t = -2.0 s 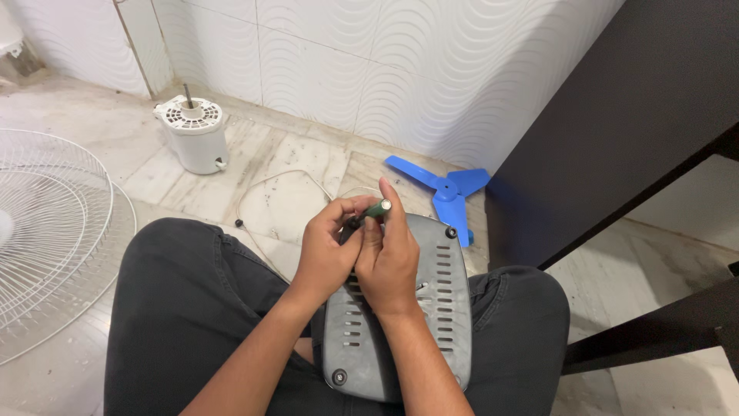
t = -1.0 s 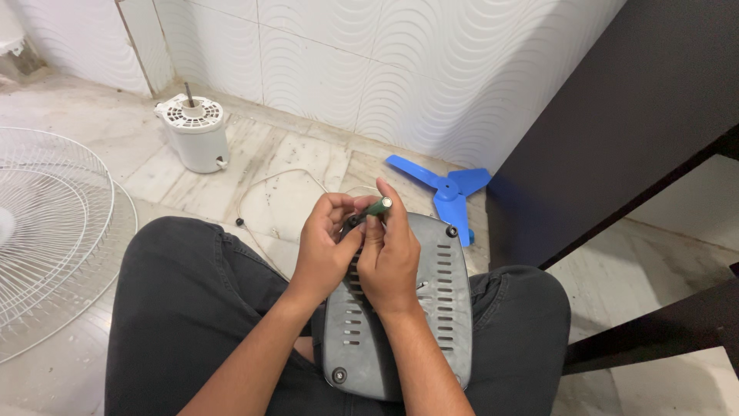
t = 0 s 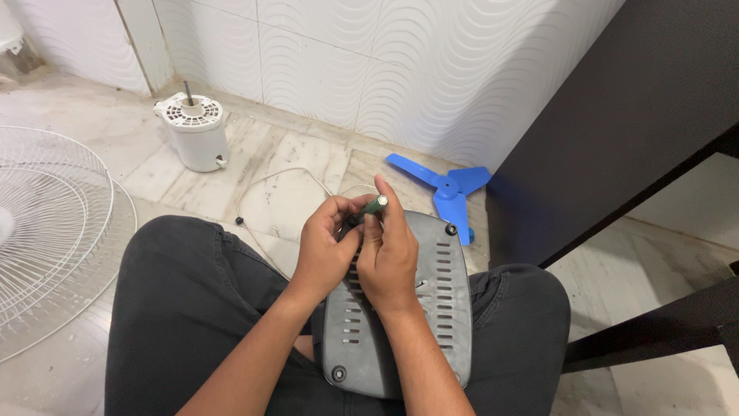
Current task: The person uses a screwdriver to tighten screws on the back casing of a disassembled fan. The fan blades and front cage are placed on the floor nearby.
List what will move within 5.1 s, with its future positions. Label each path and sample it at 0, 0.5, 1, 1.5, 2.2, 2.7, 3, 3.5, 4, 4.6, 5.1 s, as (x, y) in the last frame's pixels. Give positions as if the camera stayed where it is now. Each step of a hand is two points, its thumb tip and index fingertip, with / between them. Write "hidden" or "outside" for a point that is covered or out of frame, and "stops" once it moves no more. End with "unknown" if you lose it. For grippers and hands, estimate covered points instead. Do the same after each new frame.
green-handled screwdriver: (371, 208) (369, 207) (378, 208) (384, 212) (368, 203) (381, 206) (378, 200) (373, 195) (388, 212) (397, 209) (399, 213)
left hand: (365, 226)/(363, 212) (359, 218)/(371, 199) (368, 225)/(363, 196) (369, 228)/(362, 197) (372, 220)/(368, 203) (368, 232)/(367, 207) (370, 231)/(370, 205) (361, 217)/(366, 208) (368, 225)/(368, 217) (371, 238)/(379, 212) (370, 232)/(374, 210)
right hand: (369, 213)/(379, 177) (370, 212)/(367, 192) (371, 208)/(380, 198) (373, 209)/(388, 205) (357, 204)/(364, 191) (372, 201)/(382, 203) (366, 196)/(377, 196) (359, 198)/(368, 187) (375, 207)/(400, 179) (387, 208)/(400, 194) (388, 211)/(401, 197)

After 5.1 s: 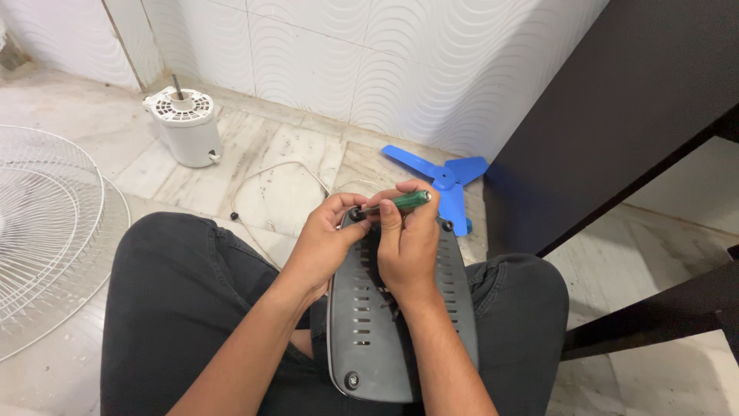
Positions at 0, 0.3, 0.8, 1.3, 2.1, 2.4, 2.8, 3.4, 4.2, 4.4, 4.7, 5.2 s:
left hand: (369, 224)/(372, 201) (369, 223)/(370, 201) (371, 214)/(373, 198) (370, 210)/(375, 199) (373, 217)/(368, 202) (372, 214)/(371, 203) (370, 207)/(364, 210) (373, 215)/(368, 210) (375, 217)/(368, 206) (378, 219)/(368, 207) (373, 215)/(373, 206) (372, 213)/(370, 210)
right hand: (387, 201)/(400, 187) (385, 201)/(398, 181) (383, 200)/(388, 184) (380, 201)/(418, 162) (382, 202)/(398, 175) (381, 201)/(393, 180) (377, 204)/(384, 176) (376, 207)/(399, 178) (384, 209)/(420, 168) (384, 209)/(412, 171) (383, 206)/(412, 165) (379, 206)/(401, 165)

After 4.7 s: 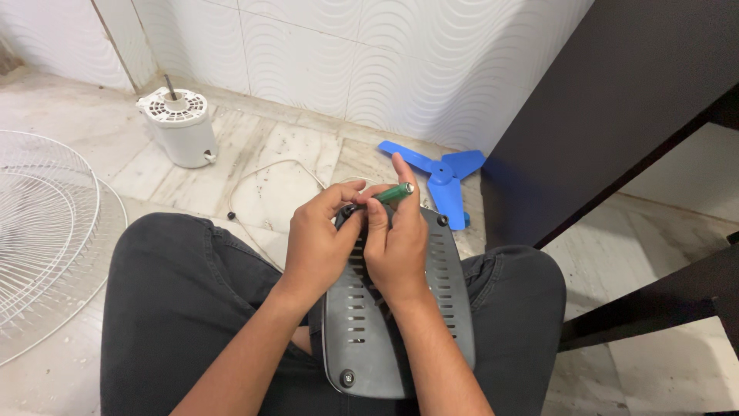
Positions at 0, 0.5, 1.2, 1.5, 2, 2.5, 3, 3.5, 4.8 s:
right hand: (372, 198)/(400, 156) (369, 198)/(390, 156) (375, 201)/(381, 167) (372, 203)/(378, 174) (375, 200)/(387, 163) (375, 201)/(388, 162) (371, 200)/(390, 169) (371, 206)/(408, 163) (366, 208)/(392, 175)

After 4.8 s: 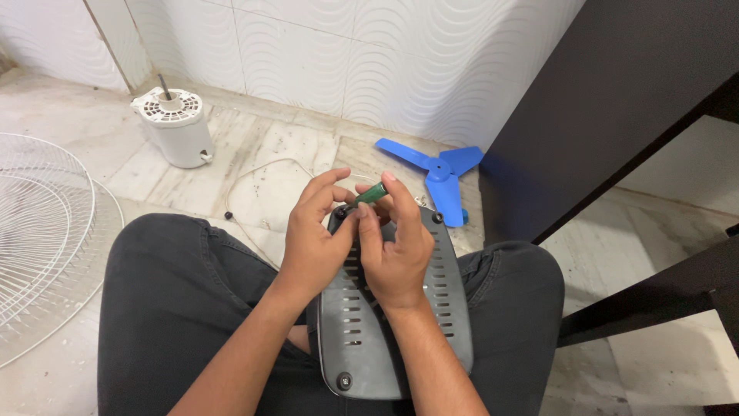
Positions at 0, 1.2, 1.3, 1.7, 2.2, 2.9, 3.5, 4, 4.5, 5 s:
right hand: (363, 207)/(388, 174) (357, 206)/(388, 170) (359, 206)/(385, 169) (361, 202)/(392, 170) (356, 205)/(388, 165) (363, 203)/(393, 163) (369, 204)/(391, 168) (364, 206)/(390, 168) (363, 206)/(389, 169) (385, 206)/(386, 169)

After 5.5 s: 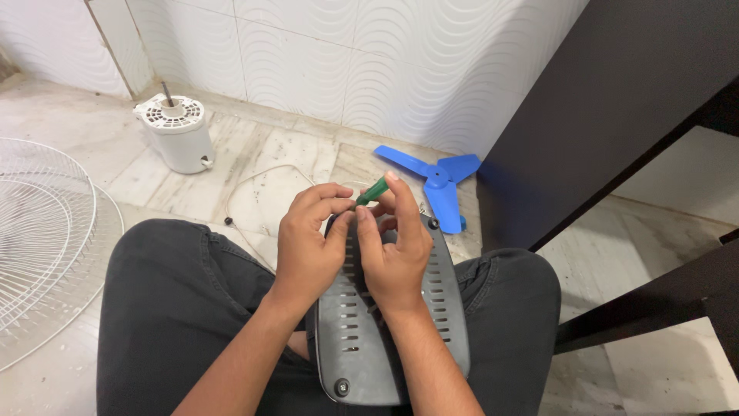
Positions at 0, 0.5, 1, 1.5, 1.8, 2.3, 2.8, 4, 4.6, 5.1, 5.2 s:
left hand: (349, 214)/(353, 204) (350, 214)/(348, 205) (362, 225)/(355, 206) (363, 225)/(352, 203) (363, 225)/(352, 204) (362, 225)/(354, 207) (363, 224)/(354, 208) (356, 214)/(345, 209) (345, 218)/(351, 209) stops
right hand: (361, 212)/(390, 173) (352, 214)/(386, 176) (348, 217)/(385, 182) (353, 220)/(384, 183) (355, 213)/(389, 180) (352, 214)/(385, 179) (353, 215)/(388, 184) (358, 215)/(393, 188) (354, 214)/(393, 181) (352, 218)/(396, 180) (353, 216)/(397, 175)

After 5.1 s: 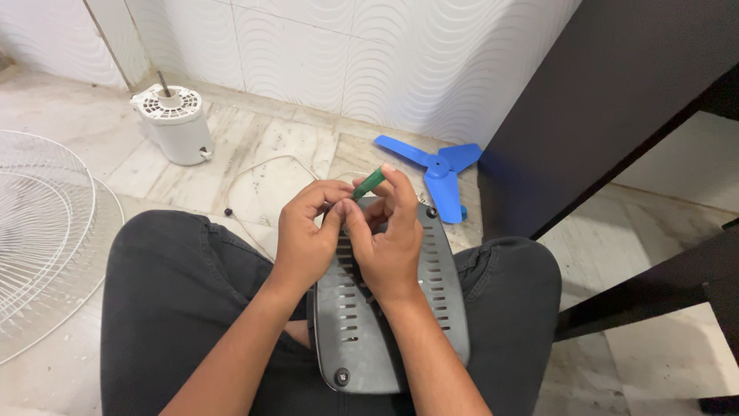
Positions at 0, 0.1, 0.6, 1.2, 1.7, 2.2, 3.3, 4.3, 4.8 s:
green-handled screwdriver: (365, 187) (365, 186) (369, 185) (356, 196) (359, 192) (362, 195) (365, 199) (366, 206) (368, 204)
left hand: (344, 202)/(350, 202) (340, 205)/(348, 202) (336, 212)/(347, 206) (348, 228)/(347, 207) (354, 222)/(350, 210) (355, 217)/(352, 206) (329, 228)/(332, 214) stops
right hand: (346, 208)/(389, 169) (347, 205)/(390, 163) (348, 209)/(394, 160) (346, 211)/(382, 174) (343, 207)/(377, 169) (351, 204)/(380, 173) (359, 208)/(383, 173) (350, 209)/(395, 168) (361, 213)/(405, 164)

